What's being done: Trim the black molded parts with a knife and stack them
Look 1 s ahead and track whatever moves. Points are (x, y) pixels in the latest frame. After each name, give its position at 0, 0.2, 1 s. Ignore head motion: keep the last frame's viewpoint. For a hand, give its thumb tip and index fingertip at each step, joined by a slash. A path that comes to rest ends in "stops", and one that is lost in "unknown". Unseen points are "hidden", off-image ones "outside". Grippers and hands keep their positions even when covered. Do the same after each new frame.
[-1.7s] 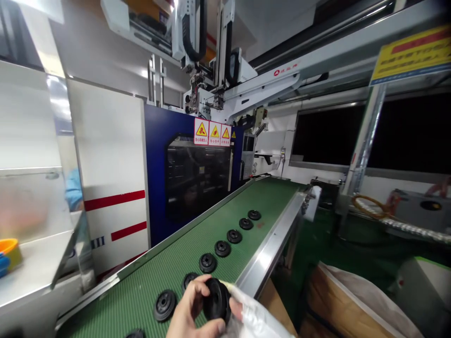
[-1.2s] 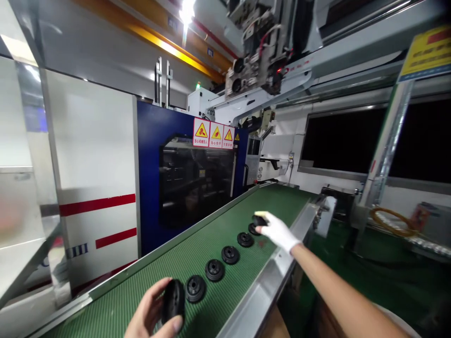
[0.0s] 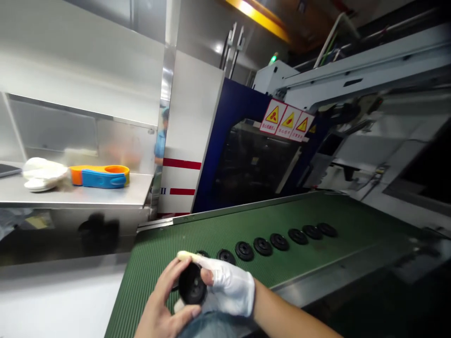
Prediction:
black round molded part: (192, 284) (220, 260) (348, 246)
left hand: (196, 300)/(189, 260) (193, 286)/(193, 261) (295, 247)/(287, 235)
right hand: (206, 279)/(180, 261) (224, 274)/(213, 242) (341, 251)/(337, 229)

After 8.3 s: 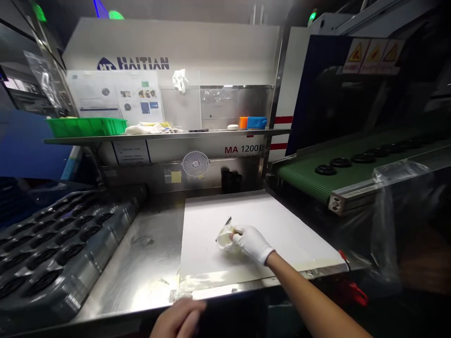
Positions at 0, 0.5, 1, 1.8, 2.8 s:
white work glove: (226, 238) (221, 218) (213, 209) (208, 207) (193, 214)
left hand: (207, 291)/(212, 280) (223, 230)/(226, 227) (216, 207)/(216, 208) (218, 214)/(222, 206) (205, 221)/(209, 223)
right hand: (232, 234)/(233, 240) (227, 225)/(224, 228) (216, 237)/(219, 237) (212, 246)/(215, 245) (197, 222)/(201, 217)

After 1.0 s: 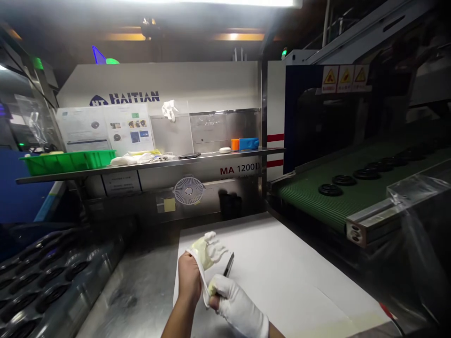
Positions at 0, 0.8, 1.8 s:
white work glove: (207, 253) (202, 249) (183, 262)
left hand: (212, 250)/(211, 251) (215, 259)/(220, 247) (199, 272)/(205, 272)
right hand: (212, 301)/(216, 300) (209, 312)/(212, 311) (188, 276)/(193, 267)

